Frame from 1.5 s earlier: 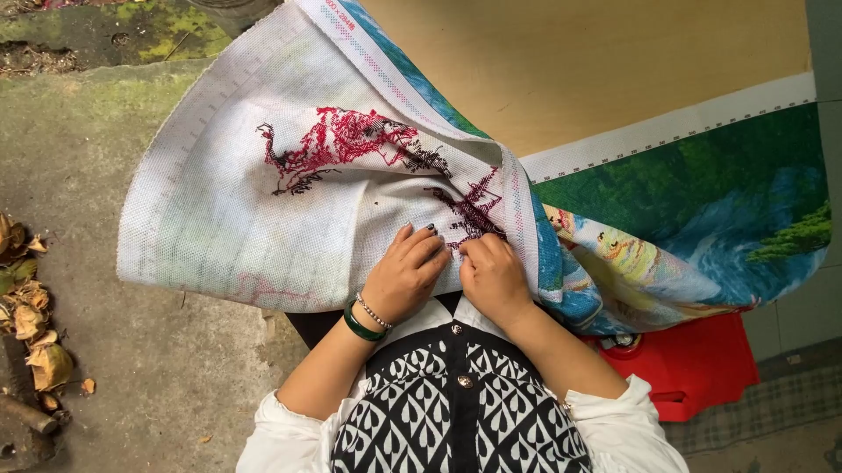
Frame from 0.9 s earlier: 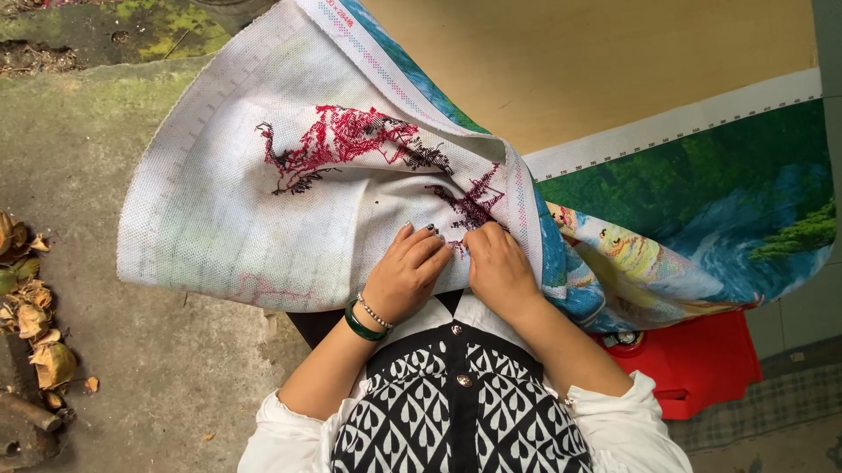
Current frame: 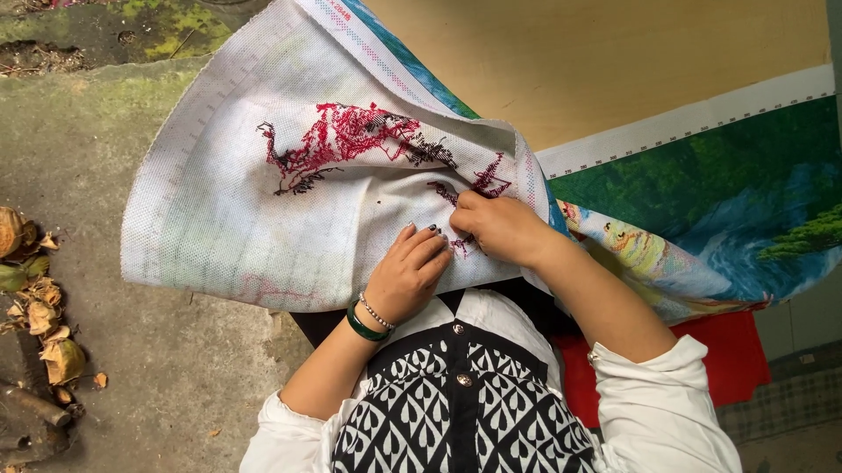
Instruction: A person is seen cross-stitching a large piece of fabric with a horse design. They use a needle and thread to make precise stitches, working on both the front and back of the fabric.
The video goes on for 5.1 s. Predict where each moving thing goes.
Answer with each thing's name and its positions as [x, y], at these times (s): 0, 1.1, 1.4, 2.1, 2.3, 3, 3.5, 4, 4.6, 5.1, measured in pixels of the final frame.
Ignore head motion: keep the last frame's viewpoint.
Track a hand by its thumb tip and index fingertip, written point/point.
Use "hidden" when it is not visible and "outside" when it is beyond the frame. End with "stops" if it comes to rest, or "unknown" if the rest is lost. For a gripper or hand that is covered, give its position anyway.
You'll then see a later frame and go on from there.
needle with dark red thread: [453, 221] [467, 241] [468, 242] [462, 245] [462, 244] [460, 243] [455, 229] [452, 218] [456, 230] [462, 245]
right hand: [474, 220]/[462, 231] [481, 251]/[472, 245] [478, 247]/[474, 245] [478, 255]/[469, 249] [478, 253]/[470, 247] [475, 251]/[467, 247] [475, 238]/[469, 239] [474, 222]/[466, 230] [474, 240]/[474, 243] [476, 256]/[471, 251]

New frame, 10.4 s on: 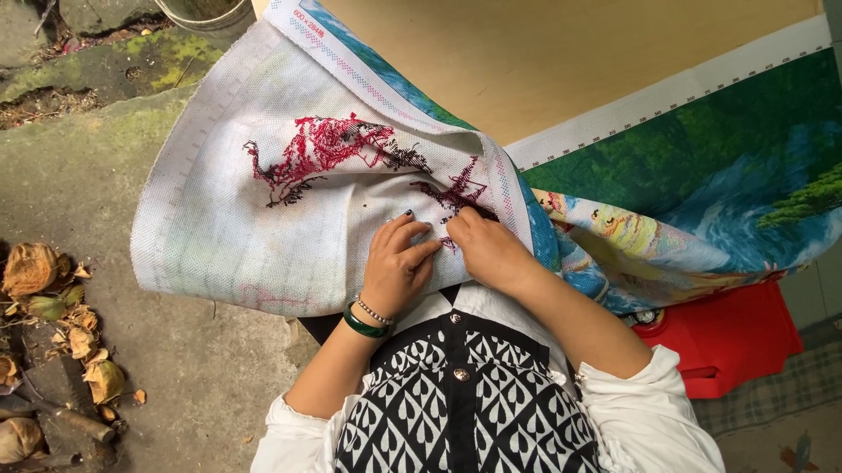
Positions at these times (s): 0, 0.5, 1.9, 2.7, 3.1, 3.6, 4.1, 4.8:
needle with dark red thread: [446, 227] [446, 227] [445, 236] [463, 236] [445, 230] [446, 238] [450, 239] [447, 229]

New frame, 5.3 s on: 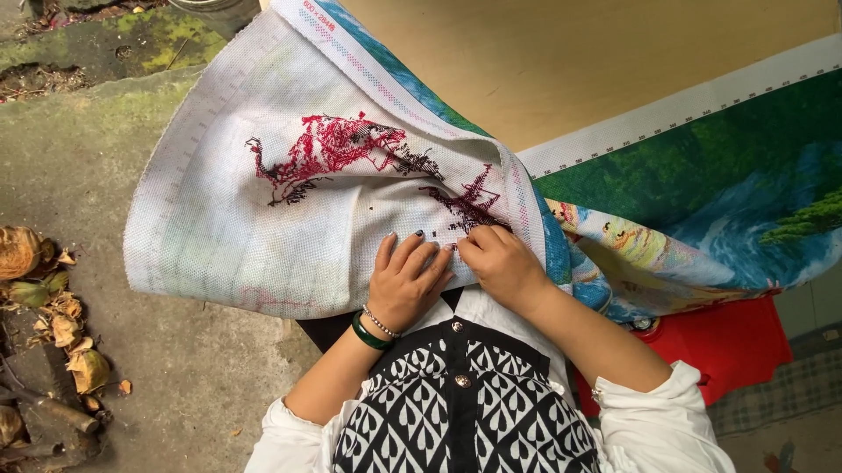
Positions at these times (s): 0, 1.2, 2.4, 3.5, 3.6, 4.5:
needle with dark red thread: [455, 244] [449, 235] [442, 228] [451, 241] [451, 242] [459, 244]
left hand: [449, 268]/[450, 249] [448, 269]/[449, 251] [437, 235]/[424, 198] [446, 244]/[445, 239] [446, 243]/[445, 241] [445, 262]/[454, 250]
right hand: [473, 246]/[463, 249] [458, 235]/[459, 240] [460, 225]/[458, 225] [464, 244]/[465, 244] [462, 247]/[464, 247] [478, 253]/[464, 244]

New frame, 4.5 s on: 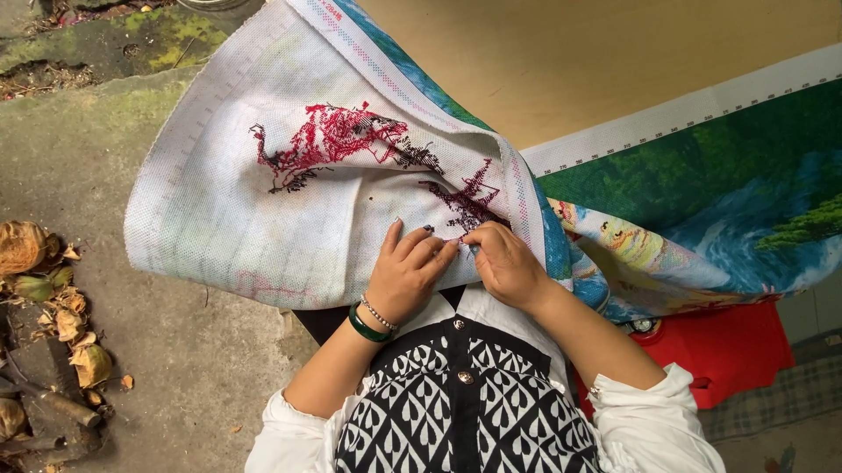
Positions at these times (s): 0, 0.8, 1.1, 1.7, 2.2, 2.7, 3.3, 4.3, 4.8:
needle with dark red thread: [460, 240] [452, 245] [452, 246] [453, 240] [452, 241] stops
left hand: [446, 257]/[456, 245] [449, 272]/[447, 260] [449, 272]/[445, 261] [448, 267]/[445, 260] [453, 268]/[444, 259] [458, 272]/[448, 258] [439, 255]/[442, 244] stops
right hand: [480, 249]/[466, 241] [462, 252]/[461, 251] [463, 253]/[459, 252] [460, 253]/[460, 248] [463, 251]/[462, 249] [463, 248]/[460, 248] [457, 243]/[459, 248] [459, 242]/[447, 239] [463, 238]/[452, 233]

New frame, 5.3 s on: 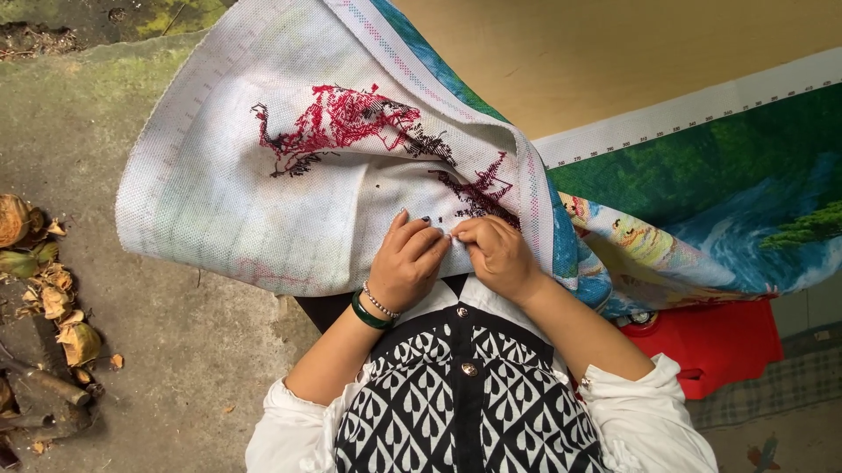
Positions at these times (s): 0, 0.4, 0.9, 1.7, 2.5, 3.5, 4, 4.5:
right hand: [466, 237]/[463, 240] [469, 241]/[469, 252] [473, 241]/[472, 256] [474, 242]/[474, 256] [473, 241]/[475, 254] [467, 245]/[467, 241] [471, 246]/[466, 243] [473, 243]/[475, 247]

